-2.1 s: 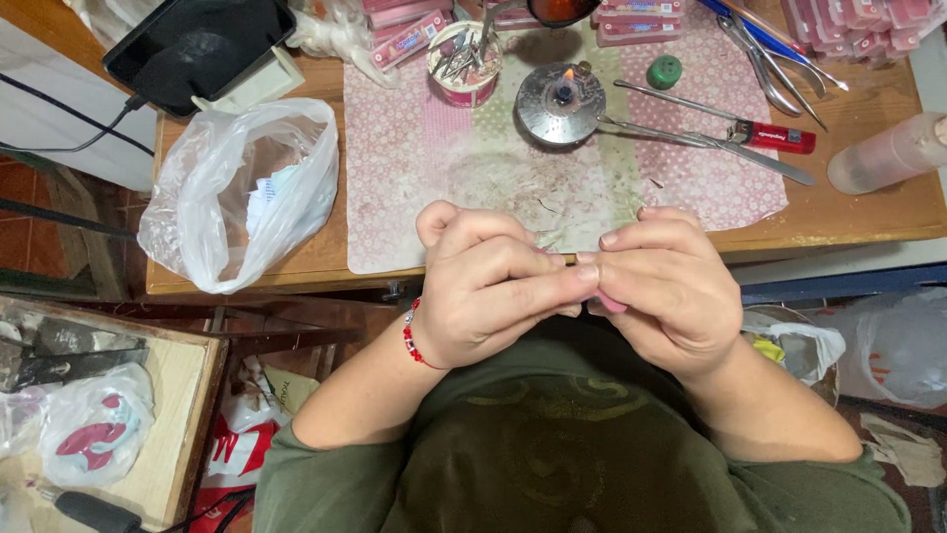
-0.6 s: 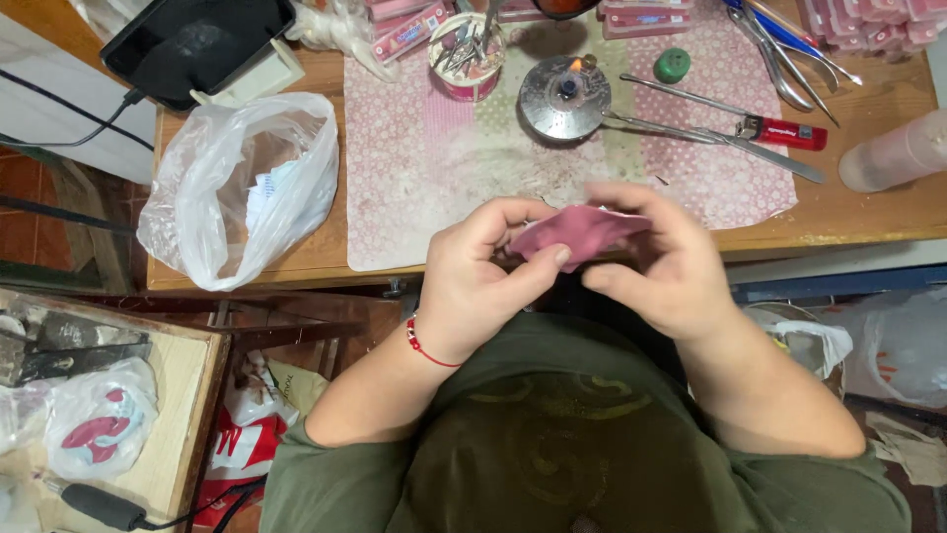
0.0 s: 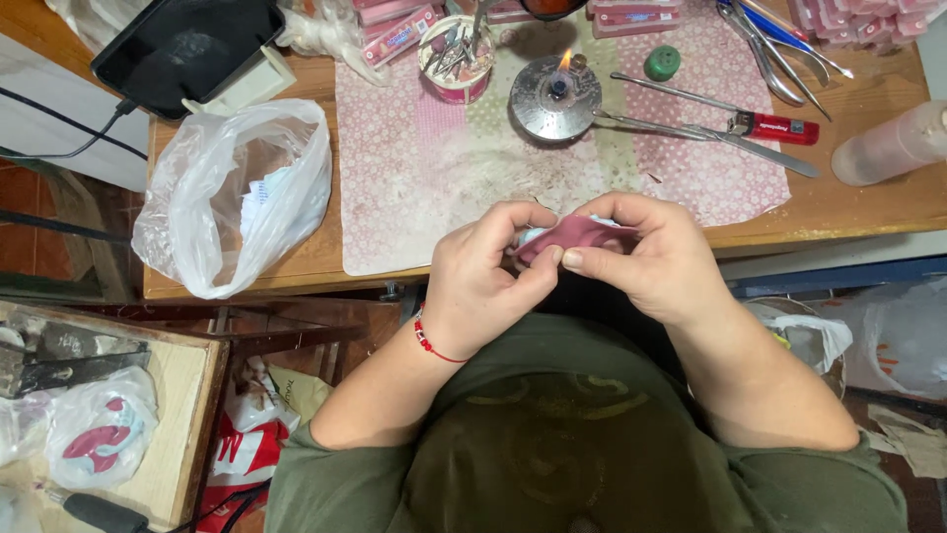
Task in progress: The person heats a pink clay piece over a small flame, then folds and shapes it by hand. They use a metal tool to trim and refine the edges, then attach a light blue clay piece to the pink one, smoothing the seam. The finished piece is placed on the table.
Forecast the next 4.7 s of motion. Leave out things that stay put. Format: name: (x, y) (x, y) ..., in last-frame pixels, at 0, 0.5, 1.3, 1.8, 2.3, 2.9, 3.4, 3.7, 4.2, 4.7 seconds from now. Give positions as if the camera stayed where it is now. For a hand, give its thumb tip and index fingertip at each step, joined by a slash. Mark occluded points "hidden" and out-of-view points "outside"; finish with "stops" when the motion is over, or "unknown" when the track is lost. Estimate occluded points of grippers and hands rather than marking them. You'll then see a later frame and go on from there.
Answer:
pink wax sheet on light blue dental model: (574, 237) (568, 239) (567, 243) (575, 222) (540, 191) (535, 178) (535, 180) (536, 190) (529, 199) (513, 199)
translucent squeeze-bottle torch: (892, 145) (892, 145) (892, 145) (892, 145) (930, 137) (609, 237) (580, 239) (636, 221) (936, 141) (879, 144)
left hand: (554, 247)/(550, 220) (546, 240)/(547, 229) (534, 231)/(526, 188) (586, 254)/(546, 174) (549, 227)/(512, 160) (542, 229)/(500, 134) (543, 237)/(508, 138) (545, 236)/(510, 143) (533, 237)/(508, 167) (531, 237)/(499, 161)
right hand: (560, 257)/(561, 223) (583, 226)/(572, 223) (589, 220)/(575, 224) (608, 207)/(602, 191) (883, 157)/outside (583, 279)/(617, 207) (561, 269)/(589, 212) (614, 246)/(654, 198) (884, 158)/outside (769, 158)/(767, 151)

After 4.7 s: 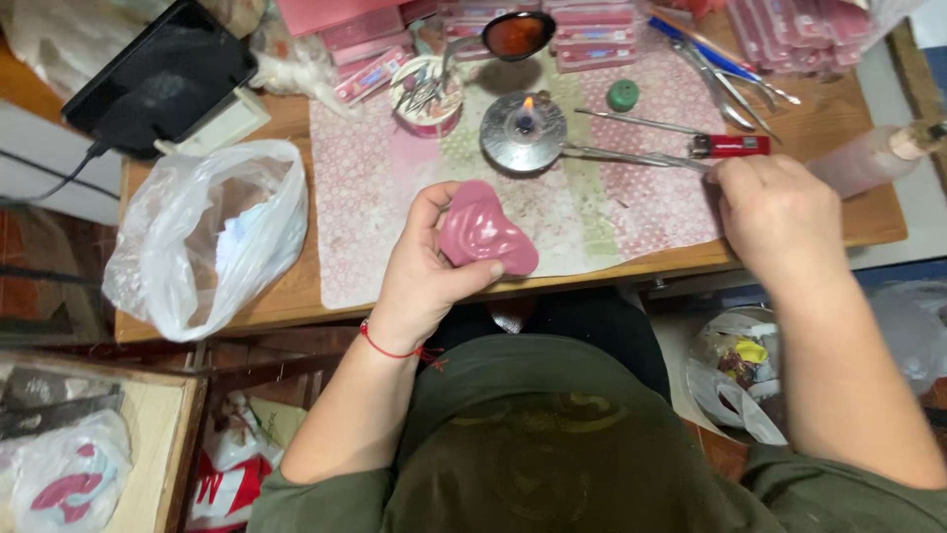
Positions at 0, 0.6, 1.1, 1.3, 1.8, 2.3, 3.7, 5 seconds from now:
pink wax sheet on light blue dental model: (484, 232) (485, 228) (488, 225) (488, 227) (484, 225) (484, 226) (490, 243) (513, 196)
translucent squeeze-bottle torch: (869, 160) (869, 160) (869, 160) (869, 160) (869, 160) (869, 160) (869, 160) (562, 254)
flat-handled metal scalpel: (681, 163) (684, 174) (751, 161) (679, 237) (527, 278) (523, 272) (618, 232) (608, 261)
left hand: (503, 269)/(469, 196) (500, 261)/(478, 189) (503, 257)/(482, 190) (502, 259)/(482, 193) (496, 259)/(481, 184) (499, 260)/(484, 187) (495, 254)/(494, 205) (472, 221)/(488, 178)
right hand: (725, 183)/(722, 177) (739, 207)/(737, 198) (760, 195)/(758, 137) (675, 214)/(667, 183) (509, 267)/(533, 277) (505, 261)/(523, 273) (589, 249)/(606, 245) (551, 284)/(608, 271)

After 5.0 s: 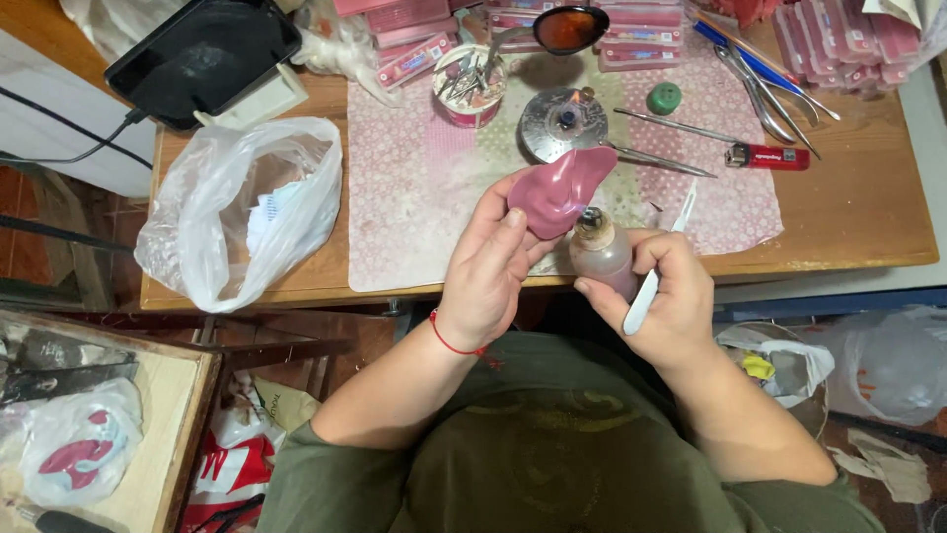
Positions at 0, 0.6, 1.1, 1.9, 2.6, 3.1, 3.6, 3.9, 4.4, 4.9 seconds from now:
pink wax sheet on light blue dental model: (559, 191) (553, 196) (576, 233) (556, 204) (549, 206) (548, 207) (550, 206) (552, 208) (552, 218) (563, 253)
translucent squeeze-bottle torch: (601, 253) (619, 254) (882, 185) (872, 187) stops
flat-handled metal scalpel: (660, 262) (675, 275) (657, 273) (624, 269) (589, 258) (589, 269) (604, 276) (613, 272) (643, 266) (617, 252)
left hand: (516, 214)/(533, 171) (531, 219)/(532, 175) (545, 224)/(564, 206) (525, 219)/(539, 186) (525, 222)/(538, 191) (518, 219)/(531, 189) (521, 218)/(534, 189) (523, 217)/(538, 190) (527, 219)/(535, 191) (553, 239)/(566, 208)
right hand: (586, 283)/(646, 274) (599, 282)/(661, 277) (853, 198)/(928, 210) (566, 244)/(589, 248) (547, 233)/(566, 248) (550, 243)/(570, 259) (558, 251)/(577, 264) (565, 251)/(582, 264) (584, 256)/(591, 260) (559, 258)/(601, 235)

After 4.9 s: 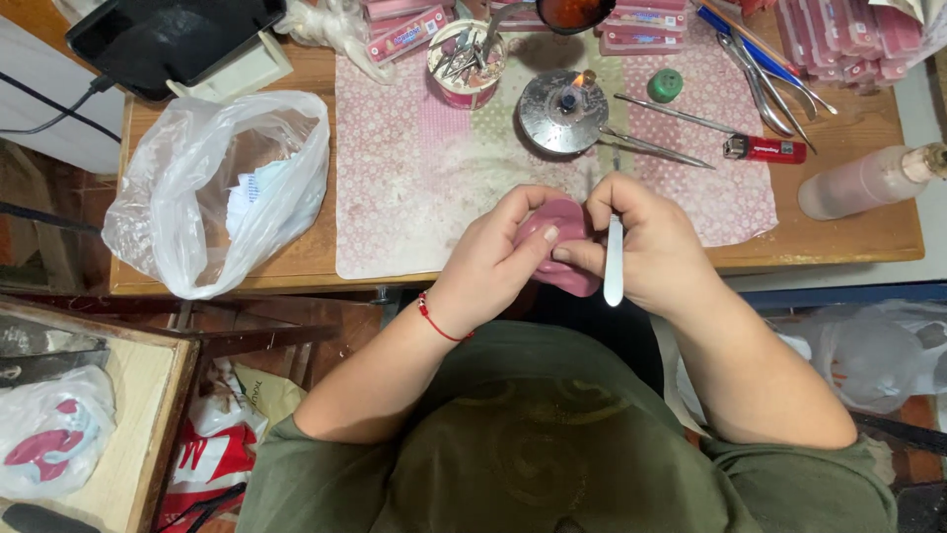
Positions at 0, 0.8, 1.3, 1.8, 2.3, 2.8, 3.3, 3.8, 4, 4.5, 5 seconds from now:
pink wax sheet on light blue dental model: (559, 244) (543, 274) (583, 249) (574, 241) (577, 221) (570, 203) (563, 184) (552, 194) (556, 194) (532, 202) (516, 256)
translucent squeeze-bottle torch: (866, 182) (866, 182) (866, 182) (866, 182) (866, 182) (866, 182) (745, 211) (611, 233) (613, 229) (874, 176) (868, 171)
flat-handled metal scalpel: (614, 244) (733, 201) (675, 257) (673, 245) (676, 233) (932, 238) (761, 260) (650, 257) (651, 257) (888, 214) (827, 271)
left hand: (550, 230)/(564, 198) (538, 250)/(551, 225) (577, 253)/(568, 223) (545, 239)/(527, 181) (613, 253)/(588, 187) (587, 227)/(567, 176) (581, 209)/(554, 143) (560, 213)/(550, 155) (563, 217)/(553, 158) (565, 220)/(530, 166) (547, 280)/(525, 227)
right hand: (554, 249)/(598, 226) (683, 209)/(725, 197) (604, 233)/(662, 245) (601, 218)/(656, 241) (609, 202)/(663, 221) outside (709, 237)/(768, 185) (574, 260)/(622, 203) (573, 257)/(623, 198) (850, 172)/(910, 164) outside/(942, 269)

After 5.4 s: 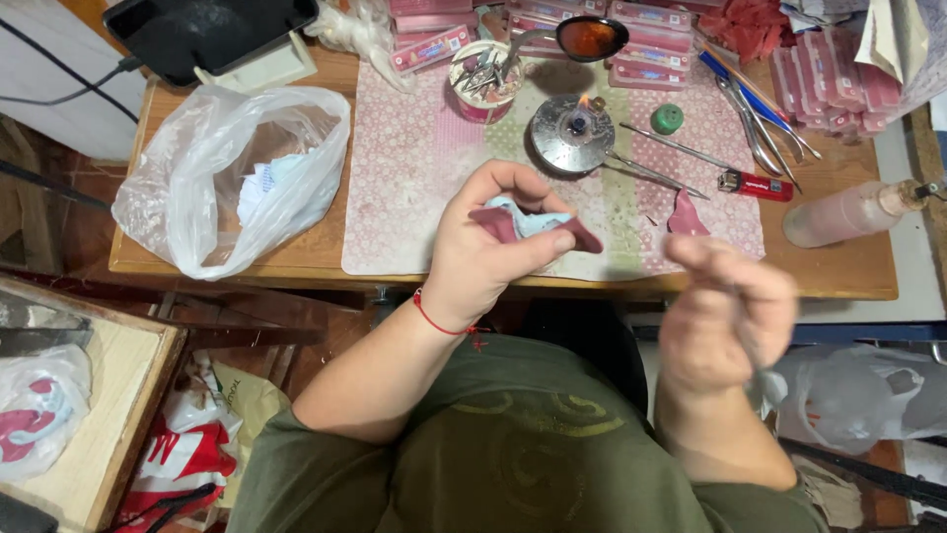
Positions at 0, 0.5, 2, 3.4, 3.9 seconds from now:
pink wax sheet on light blue dental model: (533, 225) (523, 217) (523, 223) (579, 258) (584, 225)
flat-handled metal scalpel: (750, 348) (615, 305) (609, 315) (668, 277) (910, 288)
left hand: (568, 239)/(540, 193) (553, 217)/(526, 193) (558, 227)/(519, 212) (574, 295)/(593, 211) (581, 261)/(584, 191)
right hand: (701, 286)/(718, 266) (573, 263)/(585, 271) (569, 268)/(582, 285) (594, 246)/(644, 241) (885, 226)/outside

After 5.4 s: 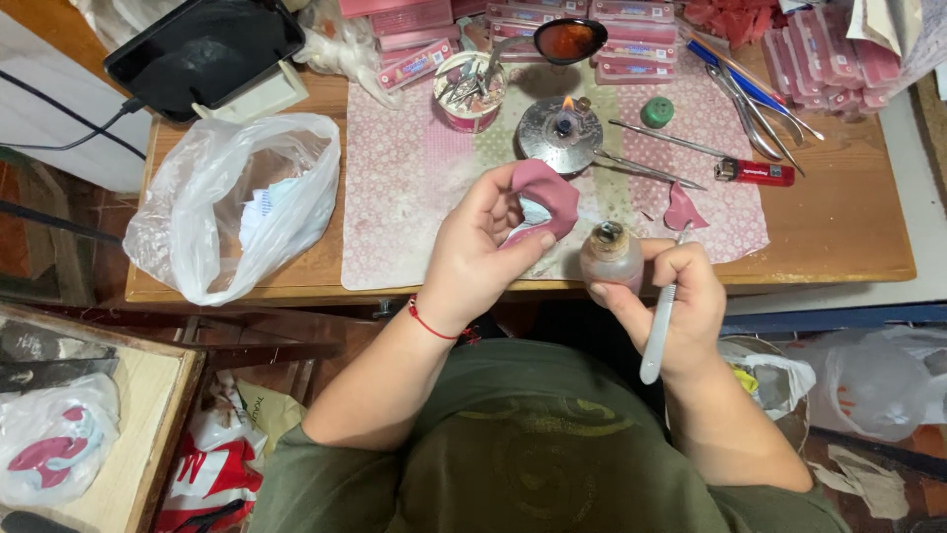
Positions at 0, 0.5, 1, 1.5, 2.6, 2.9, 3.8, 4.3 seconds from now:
pink wax sheet on light blue dental model: (543, 203) (549, 233) (548, 239) (539, 244) (543, 253) (540, 251) (531, 240) (548, 257)
translucent squeeze-bottle torch: (611, 258) (848, 189) (829, 191) stops
flat-handled metal scalpel: (664, 303) (860, 249) (752, 305) (630, 290) (618, 296) (615, 300) (615, 300) (639, 285)
left hand: (560, 237)/(541, 162) (547, 234)/(556, 201) (548, 236)/(558, 212) (544, 238)/(555, 210) (545, 249)/(551, 214) (543, 244)/(548, 211) (526, 227)/(526, 192) (558, 253)/(556, 216)
right hand: (606, 283)/(665, 292) (824, 202)/(882, 229) (732, 266)/(714, 253) (572, 263)/(590, 249) (566, 266)/(589, 281) (568, 265)/(587, 285) (568, 267)/(587, 278) (565, 261)/(610, 259)

